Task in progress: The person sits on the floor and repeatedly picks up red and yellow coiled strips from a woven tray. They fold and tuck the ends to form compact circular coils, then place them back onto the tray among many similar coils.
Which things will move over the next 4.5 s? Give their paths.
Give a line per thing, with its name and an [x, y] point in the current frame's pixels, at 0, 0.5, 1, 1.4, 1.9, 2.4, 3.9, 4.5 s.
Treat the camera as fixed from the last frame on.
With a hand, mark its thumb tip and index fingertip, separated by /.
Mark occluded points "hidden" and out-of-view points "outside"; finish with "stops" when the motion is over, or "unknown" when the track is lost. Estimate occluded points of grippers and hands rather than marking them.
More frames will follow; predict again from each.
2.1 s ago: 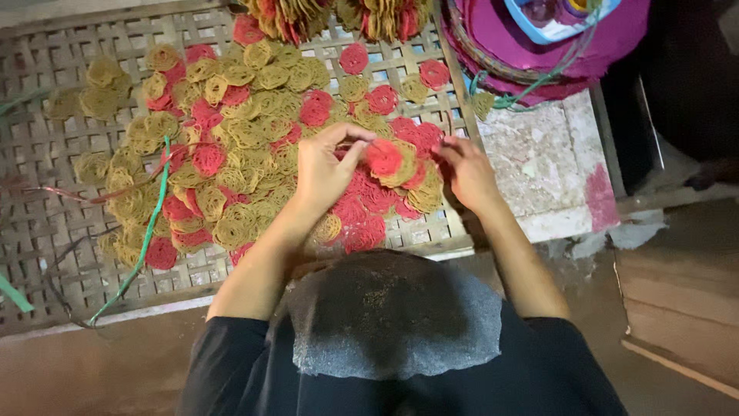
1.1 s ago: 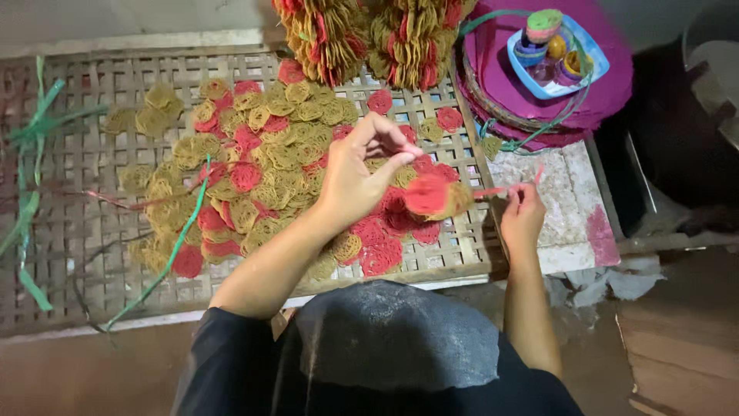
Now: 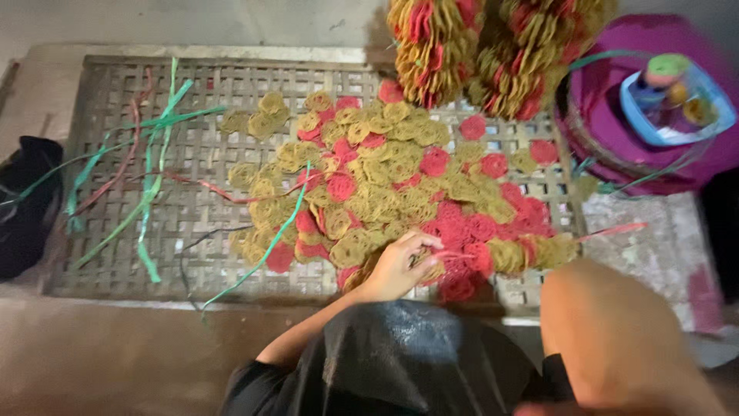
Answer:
left hand: [437, 262]/[437, 246] [429, 263]/[433, 249] [409, 270]/[411, 258] [392, 295]/[394, 290] [390, 297]/[390, 289] [402, 295]/[406, 288] [390, 200]/[416, 175] [397, 204]/[406, 196]

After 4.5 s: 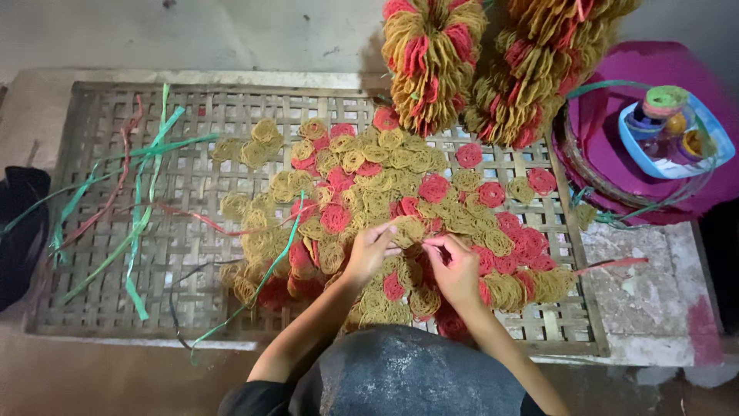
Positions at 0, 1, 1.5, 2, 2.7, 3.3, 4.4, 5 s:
yellow coil: hidden hidden [412, 232] [409, 229] [426, 250] hidden hidden hidden
left hand: [393, 228]/[403, 218] [443, 260]/[457, 255] [404, 224]/[409, 213] [392, 225]/[395, 222] [415, 254]/[423, 246] [459, 263]/[462, 244] [397, 252]/[409, 239] [406, 257]/[417, 238]
right hand: [427, 246]/[429, 241] [472, 277]/[467, 257] [463, 259]/[460, 255] [444, 257]/[444, 258] [438, 256]/[441, 258] [467, 267]/[476, 245] [437, 273]/[434, 265] [434, 274]/[429, 266]

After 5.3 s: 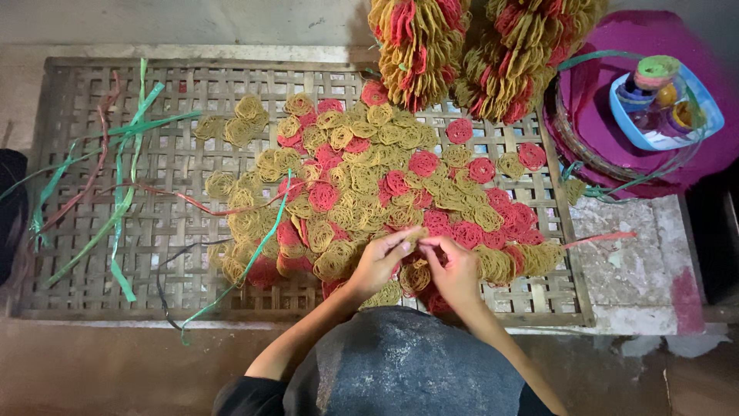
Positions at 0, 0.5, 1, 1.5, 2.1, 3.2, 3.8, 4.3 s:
yellow coil: [413, 236] [440, 247] [448, 260] hidden hidden hidden hidden hidden
yellow coil: hidden [415, 279] [415, 281] [407, 243] [414, 240] [450, 262] stops
left hand: [408, 243]/[420, 227] [421, 249]/[440, 231] [418, 295]/[429, 262] [394, 237]/[410, 229] [403, 245]/[417, 231] [429, 242]/[433, 224] [437, 225]/[445, 209] [423, 206]/[430, 200]
right hand: [424, 246]/[424, 236] [459, 258]/[452, 248] [460, 249]/[454, 245] [430, 256]/[430, 257] [426, 253]/[429, 256] [468, 256]/[454, 246] [464, 245]/[455, 241] [464, 243]/[465, 239]

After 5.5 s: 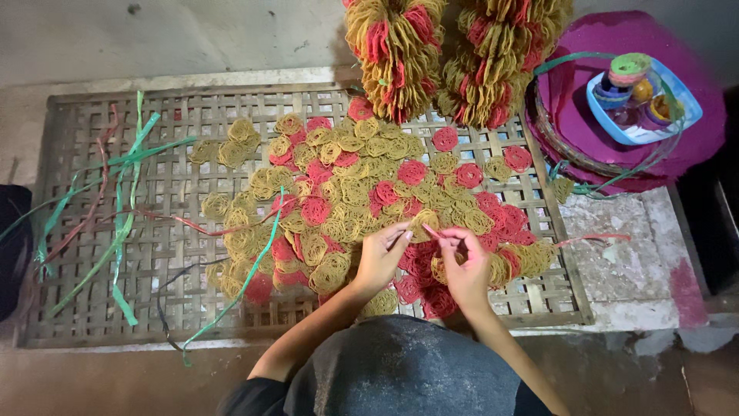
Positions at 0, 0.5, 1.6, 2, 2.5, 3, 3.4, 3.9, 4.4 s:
yellow coil: [424, 224] [420, 227] [429, 249] [444, 267] [440, 266] hidden hidden hidden hidden
yellow coil: hidden hidden hidden hidden hidden [425, 225] [431, 237] [447, 268] hidden
left hand: [410, 234]/[417, 221] [405, 238]/[412, 229] [418, 243]/[423, 238] [436, 242]/[439, 233] [424, 193]/[424, 187] [412, 222]/[420, 214] [428, 238]/[440, 233] [454, 241]/[456, 222] [378, 160]/[376, 154]
right hand: [442, 241]/[443, 236] [433, 240]/[434, 242] [437, 252]/[439, 240] [457, 261]/[453, 246] [455, 247]/[450, 242] [442, 239]/[441, 240] [441, 245]/[442, 241] [464, 248]/[462, 236] [444, 252]/[441, 242]

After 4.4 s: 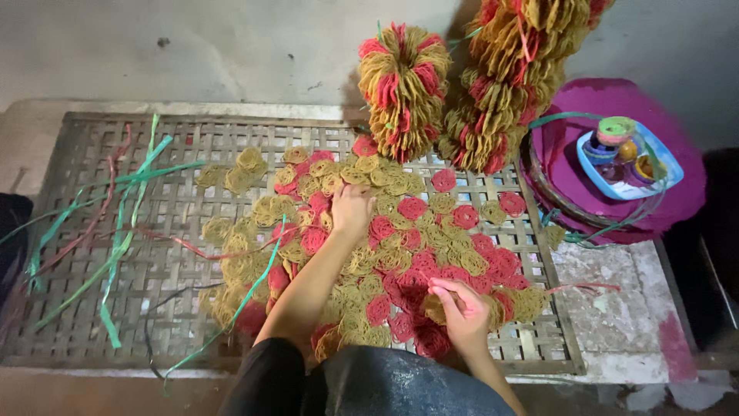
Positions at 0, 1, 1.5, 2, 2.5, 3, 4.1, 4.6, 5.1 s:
yellow coil: hidden hidden hidden [390, 245] [396, 258] [374, 254] [402, 258] [434, 299] [447, 301]
left hand: [379, 195]/[376, 189] [429, 278]/[434, 270] [375, 212]/[369, 192] [381, 247]/[381, 247] [394, 267]/[395, 250] [367, 254]/[369, 242] [396, 265]/[404, 249] [421, 277]/[426, 267] [401, 292]/[424, 269]
right hand: [438, 290]/[435, 280] [455, 280]/[463, 260] [437, 293]/[430, 284] [420, 276]/[421, 277] [414, 272]/[415, 274] [409, 273]/[411, 275] [411, 270]/[412, 274] [451, 276]/[452, 265] [460, 280]/[456, 274]

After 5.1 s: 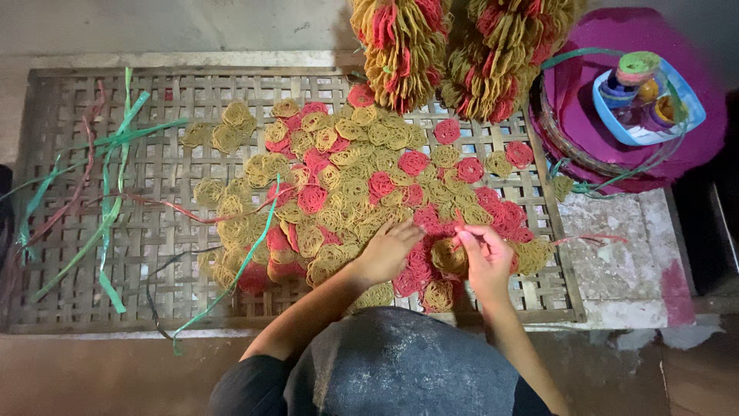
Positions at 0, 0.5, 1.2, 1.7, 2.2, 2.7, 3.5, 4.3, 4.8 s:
red coil: hidden [409, 212] [445, 254] [449, 248] [431, 258] [434, 257] [429, 258] stops
left hand: [402, 249]/[426, 225] [400, 220]/[411, 213] [446, 237]/[457, 215] [420, 237]/[431, 230] [406, 230]/[409, 207] [430, 219]/[440, 205] [405, 222]/[415, 208] stops
right hand: [462, 235]/[458, 229] [436, 242]/[435, 243] [467, 243]/[459, 241] [472, 247]/[465, 238] [437, 244]/[429, 242] [455, 243]/[446, 240] [434, 240]/[428, 242] stops

